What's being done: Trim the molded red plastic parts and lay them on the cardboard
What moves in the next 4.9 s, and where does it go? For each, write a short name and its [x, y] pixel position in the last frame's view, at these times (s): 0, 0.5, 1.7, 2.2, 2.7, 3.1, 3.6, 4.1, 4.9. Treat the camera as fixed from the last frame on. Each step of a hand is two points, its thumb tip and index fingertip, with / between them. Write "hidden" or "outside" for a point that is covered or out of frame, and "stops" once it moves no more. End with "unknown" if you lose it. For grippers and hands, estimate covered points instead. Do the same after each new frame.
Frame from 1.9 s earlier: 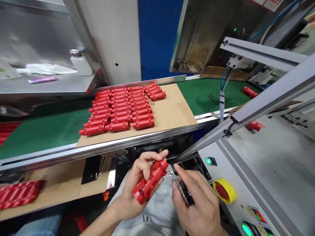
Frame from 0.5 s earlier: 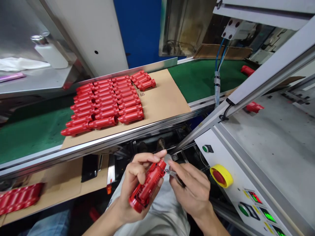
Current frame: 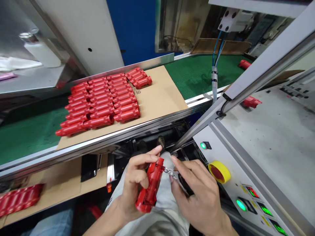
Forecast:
red molded plastic tube part: [150, 186] [152, 190] [155, 186] [155, 184] [156, 183] [155, 181] [155, 183] [155, 185] [157, 186]
left hand: [157, 176]/[147, 189] [151, 184]/[149, 199] [151, 183]/[148, 196] [151, 179]/[152, 193] [153, 179]/[151, 191] [154, 178]/[153, 188] [153, 179]/[153, 189] [159, 178]/[152, 187] [160, 181]/[153, 190]
right hand: [178, 175]/[173, 158] [177, 177]/[171, 161] [173, 181]/[167, 166] [172, 179]/[166, 164] [169, 175]/[166, 160] [169, 174]/[167, 160] [170, 174]/[167, 160] [169, 175]/[167, 161] [174, 174]/[172, 159]

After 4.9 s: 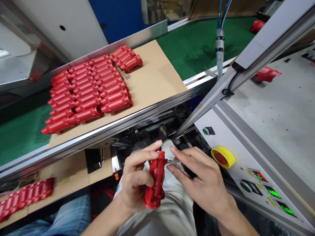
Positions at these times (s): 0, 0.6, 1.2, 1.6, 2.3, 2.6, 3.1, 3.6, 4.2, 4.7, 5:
red molded plastic tube part: [155, 180] [157, 181] [157, 178] [153, 176] [154, 184] [152, 183] [150, 181] [148, 183] [148, 184] [148, 180] [147, 177]
small metal cutting nippers: [178, 165] [180, 166] [180, 164] [190, 157] [179, 167] [179, 166] [179, 160] [179, 166] [180, 169] [179, 166] [181, 170]
left hand: [159, 174]/[151, 184] [156, 174]/[155, 185] [161, 169]/[155, 183] [161, 166]/[149, 180] [163, 175]/[151, 188] [162, 173]/[149, 184] [162, 173]/[147, 180] [161, 177]/[145, 180] [160, 175]/[145, 181] [156, 174]/[146, 176] [156, 173]/[144, 173]
right hand: [173, 165]/[170, 150] [175, 164]/[171, 150] [171, 165]/[170, 152] [178, 163]/[177, 147] [174, 170]/[171, 151] [178, 165]/[173, 150] [174, 166]/[171, 150] [173, 170]/[170, 151] [174, 171]/[170, 154] [178, 164]/[171, 153] [176, 171]/[172, 159]

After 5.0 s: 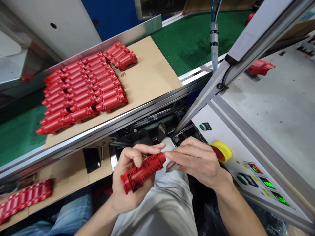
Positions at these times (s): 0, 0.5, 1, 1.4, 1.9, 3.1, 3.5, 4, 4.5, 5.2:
red molded plastic tube part: [143, 172] [143, 175] [142, 178] [142, 177] [141, 174] [134, 162] [148, 170] [151, 180] [152, 183] [150, 180]
small metal cutting nippers: [177, 165] [176, 164] [174, 165] [174, 165] [178, 167] [192, 154] [171, 167] [163, 166] [162, 172] [163, 178]
left hand: [153, 169]/[140, 169] [151, 172]/[138, 172] [151, 172]/[140, 173] [150, 173]/[141, 174] [150, 170]/[138, 169] [149, 162]/[146, 154] [155, 167]/[154, 162] [156, 179]/[165, 161] [155, 183]/[164, 167] [152, 181]/[160, 150]
right hand: [172, 166]/[167, 155] [171, 166]/[167, 150] [175, 162]/[168, 152] [175, 161]/[167, 152] [173, 169]/[170, 151] [179, 149]/[171, 148] [166, 172]/[159, 150] [151, 177]/[148, 170] [150, 180]/[143, 177] [166, 174]/[153, 160]

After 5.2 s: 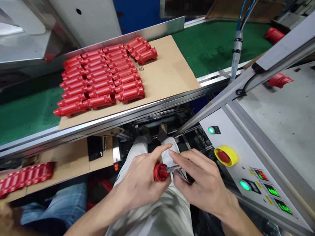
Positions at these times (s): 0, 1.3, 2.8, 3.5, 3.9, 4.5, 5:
red molded plastic tube part: [160, 172] [161, 170] [162, 170] [161, 161] [157, 156] [155, 159] [154, 158]
small metal cutting nippers: [177, 171] [181, 169] [175, 170] [184, 163] [185, 169] [175, 161] [182, 162]
left hand: [162, 174]/[172, 146] [164, 170]/[172, 143] [162, 168]/[168, 142] [168, 166]/[175, 150] [168, 151]/[162, 153] [159, 145]/[168, 144] [157, 150]/[158, 146]
right hand: [178, 169]/[170, 153] [183, 168]/[177, 149] [175, 167]/[169, 153] [182, 167]/[175, 151] [172, 172]/[170, 175] [163, 167]/[164, 173] [177, 164]/[172, 148]

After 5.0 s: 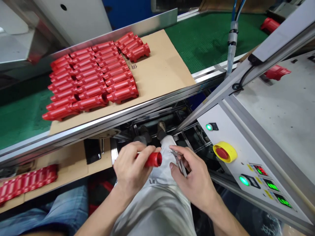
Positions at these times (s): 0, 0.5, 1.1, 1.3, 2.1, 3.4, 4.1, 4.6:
red molded plastic tube part: [150, 159] [156, 164] [159, 166] [159, 165] [160, 166] [161, 167] [163, 171] [163, 174]
small metal cutting nippers: [180, 162] [174, 166] [175, 166] [173, 162] [174, 160] [174, 157] [180, 165] [178, 165]
left hand: [153, 151]/[154, 146] [161, 165]/[163, 146] [163, 165]/[168, 150] [164, 166]/[168, 149] [166, 167]/[169, 150] [167, 169]/[170, 153] [167, 174]/[173, 155] [167, 178]/[176, 161]
right hand: [174, 164]/[169, 148] [176, 167]/[170, 148] [177, 165]/[170, 148] [178, 165]/[172, 147] [181, 161]/[174, 148] [178, 159]/[170, 147] [181, 165]/[173, 149] [181, 167]/[170, 153]

